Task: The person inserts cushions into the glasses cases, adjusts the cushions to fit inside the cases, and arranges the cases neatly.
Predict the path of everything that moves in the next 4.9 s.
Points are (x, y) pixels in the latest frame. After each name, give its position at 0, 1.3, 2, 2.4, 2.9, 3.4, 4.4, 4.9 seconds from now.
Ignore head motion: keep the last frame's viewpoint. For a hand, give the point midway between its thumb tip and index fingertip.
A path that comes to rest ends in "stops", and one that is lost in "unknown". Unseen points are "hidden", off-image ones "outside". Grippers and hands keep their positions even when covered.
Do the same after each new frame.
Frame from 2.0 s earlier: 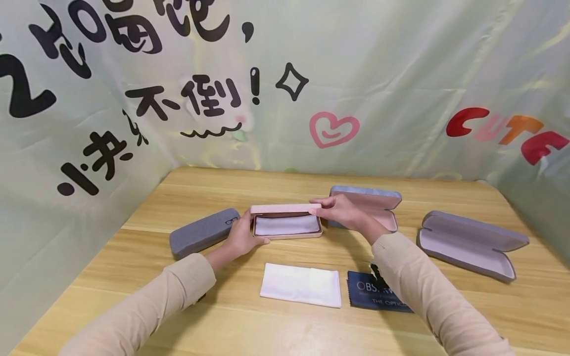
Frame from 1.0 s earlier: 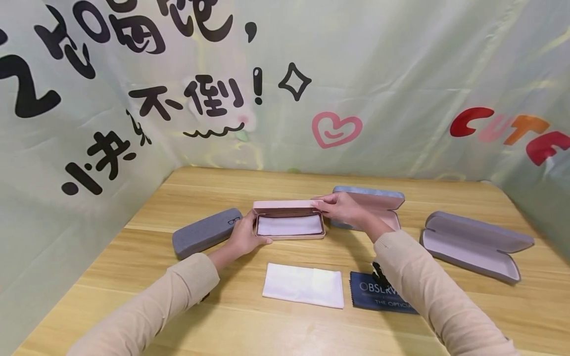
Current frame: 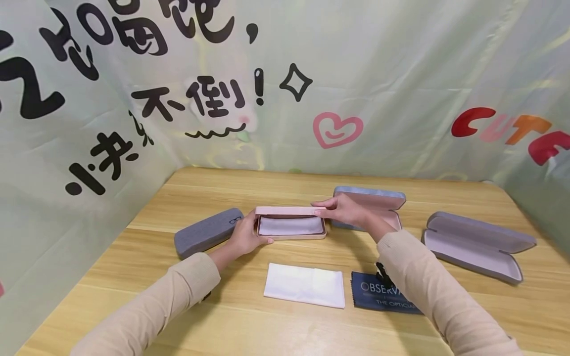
left hand: (274, 226) (272, 225) (271, 226) (271, 226) (269, 224) (265, 226) (275, 264) (282, 274)
right hand: (318, 211) (318, 219) (317, 223) (316, 224) (321, 222) (328, 230) (333, 272) (335, 278)

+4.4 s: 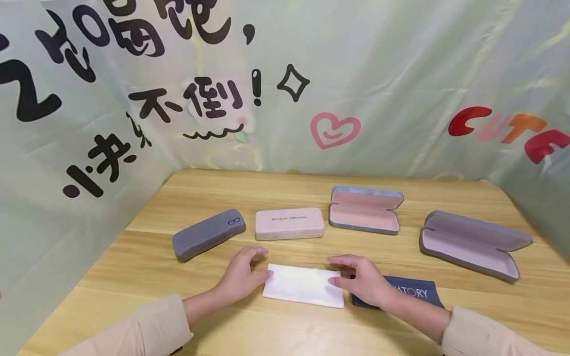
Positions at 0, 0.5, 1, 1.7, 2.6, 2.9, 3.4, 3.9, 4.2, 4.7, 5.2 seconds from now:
white folded cloth: (304, 286) (304, 286) (304, 286) (305, 286) (329, 255) (339, 247) (357, 235) (366, 221) (367, 216) stops
left hand: (274, 264) (281, 274) (283, 277) (283, 279) (307, 254) (316, 246) (331, 232) (340, 217) (342, 212) stops
right hand: (332, 272) (334, 277) (335, 283) (343, 288) (366, 253) (378, 244) (395, 232) (404, 218) (404, 213) stops

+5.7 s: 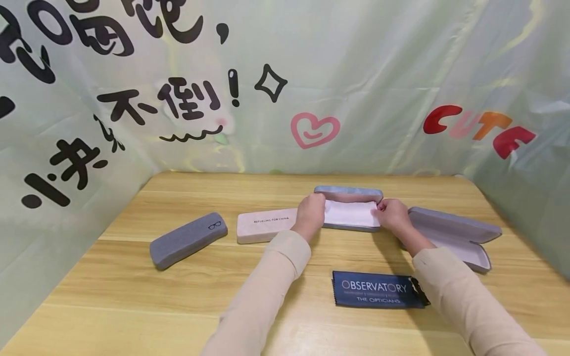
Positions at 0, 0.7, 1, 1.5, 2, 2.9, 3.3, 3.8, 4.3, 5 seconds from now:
white folded cloth: (350, 214) (350, 214) (349, 215) (347, 215) (348, 216) (349, 218) (350, 222) (349, 222) (349, 223) (351, 227)
blue glasses case with pink lining: (348, 208) (348, 208) (348, 208) (348, 208) (347, 210) (351, 214) (353, 218) (353, 218) (353, 218) (351, 223)
left hand: (328, 209) (324, 209) (322, 207) (318, 206) (325, 206) (329, 219) (329, 223) (326, 225) (326, 225) (330, 229)

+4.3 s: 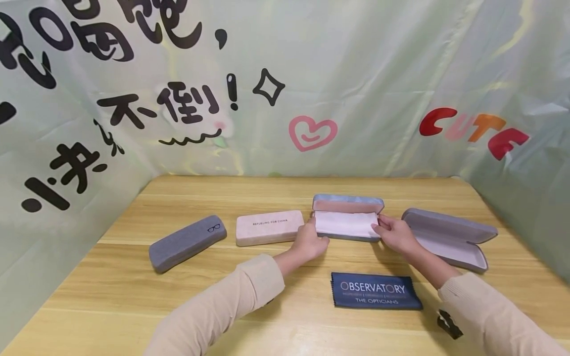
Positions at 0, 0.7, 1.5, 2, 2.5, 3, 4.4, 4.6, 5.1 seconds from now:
blue glasses case with pink lining: (348, 218) (350, 221) (354, 223) (354, 223) (354, 222) (354, 225) stops
right hand: (382, 220) (386, 222) (391, 219) (390, 203) (390, 203) (383, 209) (383, 222) (383, 226) (384, 228)

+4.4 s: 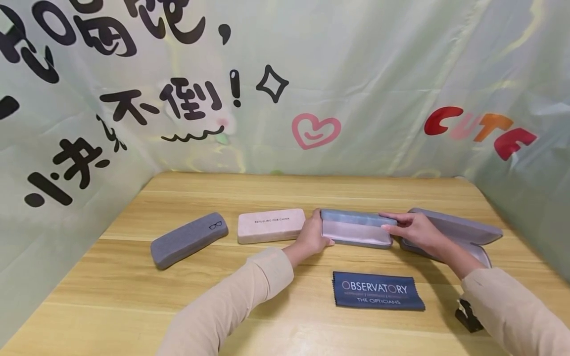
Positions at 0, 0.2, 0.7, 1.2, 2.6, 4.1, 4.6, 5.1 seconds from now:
left hand: (332, 225) (333, 225) (334, 225) (333, 225) (334, 219) (343, 260) (345, 277) (347, 284)
right hand: (386, 221) (386, 226) (387, 228) (386, 230) (379, 226) (398, 256) (401, 270) (403, 279)

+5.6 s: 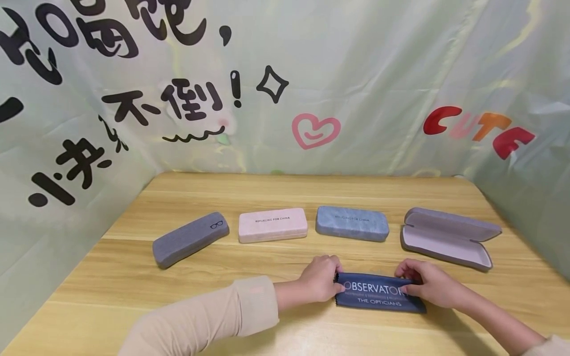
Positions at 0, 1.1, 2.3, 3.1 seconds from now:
navy Observatory cloth: (379, 292) (377, 290) (379, 288) (382, 265)
left hand: (348, 284) (350, 275) (347, 274) (352, 251)

